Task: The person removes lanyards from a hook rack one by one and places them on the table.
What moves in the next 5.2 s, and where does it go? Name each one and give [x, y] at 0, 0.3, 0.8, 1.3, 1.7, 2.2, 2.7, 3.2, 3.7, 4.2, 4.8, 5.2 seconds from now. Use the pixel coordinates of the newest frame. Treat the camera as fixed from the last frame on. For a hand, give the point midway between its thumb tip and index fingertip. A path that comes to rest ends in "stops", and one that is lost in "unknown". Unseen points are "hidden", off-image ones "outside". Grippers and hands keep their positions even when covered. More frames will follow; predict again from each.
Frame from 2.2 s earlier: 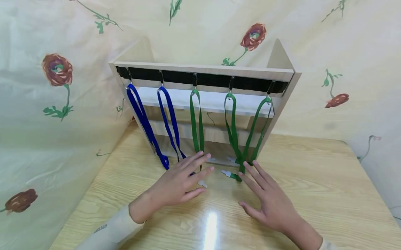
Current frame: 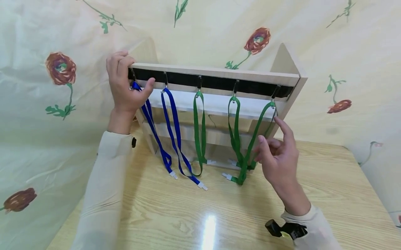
green lanyard: [254, 136] [254, 136] [254, 138] [261, 147] [272, 146] [294, 147] [310, 129] [295, 118] [285, 123] [275, 147] stops
right hand: [273, 127] [272, 123] [259, 128] [272, 124] [282, 124] [305, 121] [321, 102] [308, 90] [299, 101] [287, 124] [279, 151] [281, 140]

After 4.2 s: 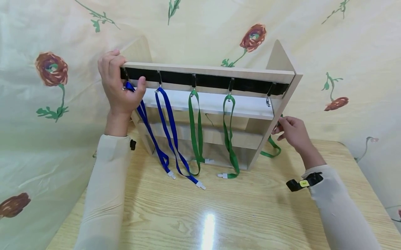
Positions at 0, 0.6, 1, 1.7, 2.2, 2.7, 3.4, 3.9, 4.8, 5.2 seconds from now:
right hand: [283, 122] [276, 148] [278, 137] [294, 122] [299, 123] [285, 129] [255, 123] [237, 124] [227, 119] [228, 121]

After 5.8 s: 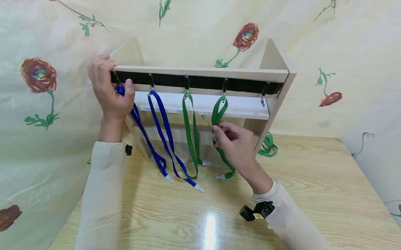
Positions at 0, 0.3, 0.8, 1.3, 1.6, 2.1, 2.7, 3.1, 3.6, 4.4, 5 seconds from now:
green lanyard: [217, 135] [221, 135] [235, 138] hidden [296, 130] [321, 119] [316, 116] [311, 129] [296, 148] [303, 152] [303, 152]
right hand: [220, 130] [226, 127] [251, 119] [308, 110] [340, 100] [356, 89] [340, 99] [325, 118] [307, 141] [305, 134] [309, 119]

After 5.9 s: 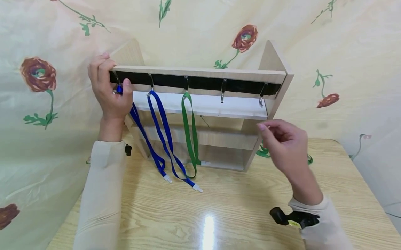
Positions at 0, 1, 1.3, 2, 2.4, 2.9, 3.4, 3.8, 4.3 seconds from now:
green lanyard: [190, 135] [190, 135] [188, 134] [191, 137] [192, 141] [215, 146] [239, 143] [261, 146] [302, 132]
right hand: [266, 129] [198, 120] [191, 119] [192, 122] [196, 124] [223, 123] [255, 127] [289, 126] [333, 114]

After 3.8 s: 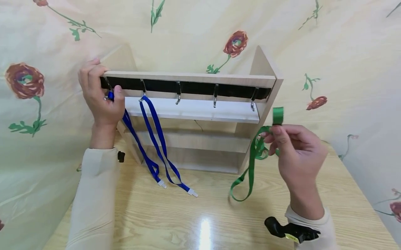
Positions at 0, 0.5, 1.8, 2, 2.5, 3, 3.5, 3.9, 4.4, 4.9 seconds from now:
green lanyard: [254, 149] [292, 134] [340, 133] [339, 134] [325, 149] [324, 160] [320, 160] stops
right hand: [280, 129] [321, 117] [361, 106] [359, 111] [340, 134] [331, 152] [335, 144] [330, 139] [315, 129] [294, 133]

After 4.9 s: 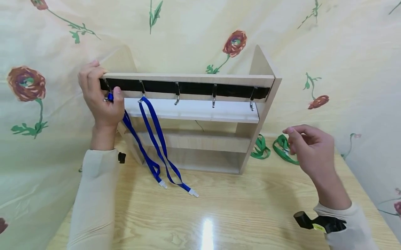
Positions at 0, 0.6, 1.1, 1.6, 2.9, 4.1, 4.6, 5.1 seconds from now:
blue lanyard: [159, 145] [159, 145] [159, 145] [159, 145] [157, 143] [156, 138] [176, 143] [201, 147]
right hand: [294, 132] [266, 143] [241, 147] [216, 149] [162, 134] [158, 149] [172, 143] [199, 141]

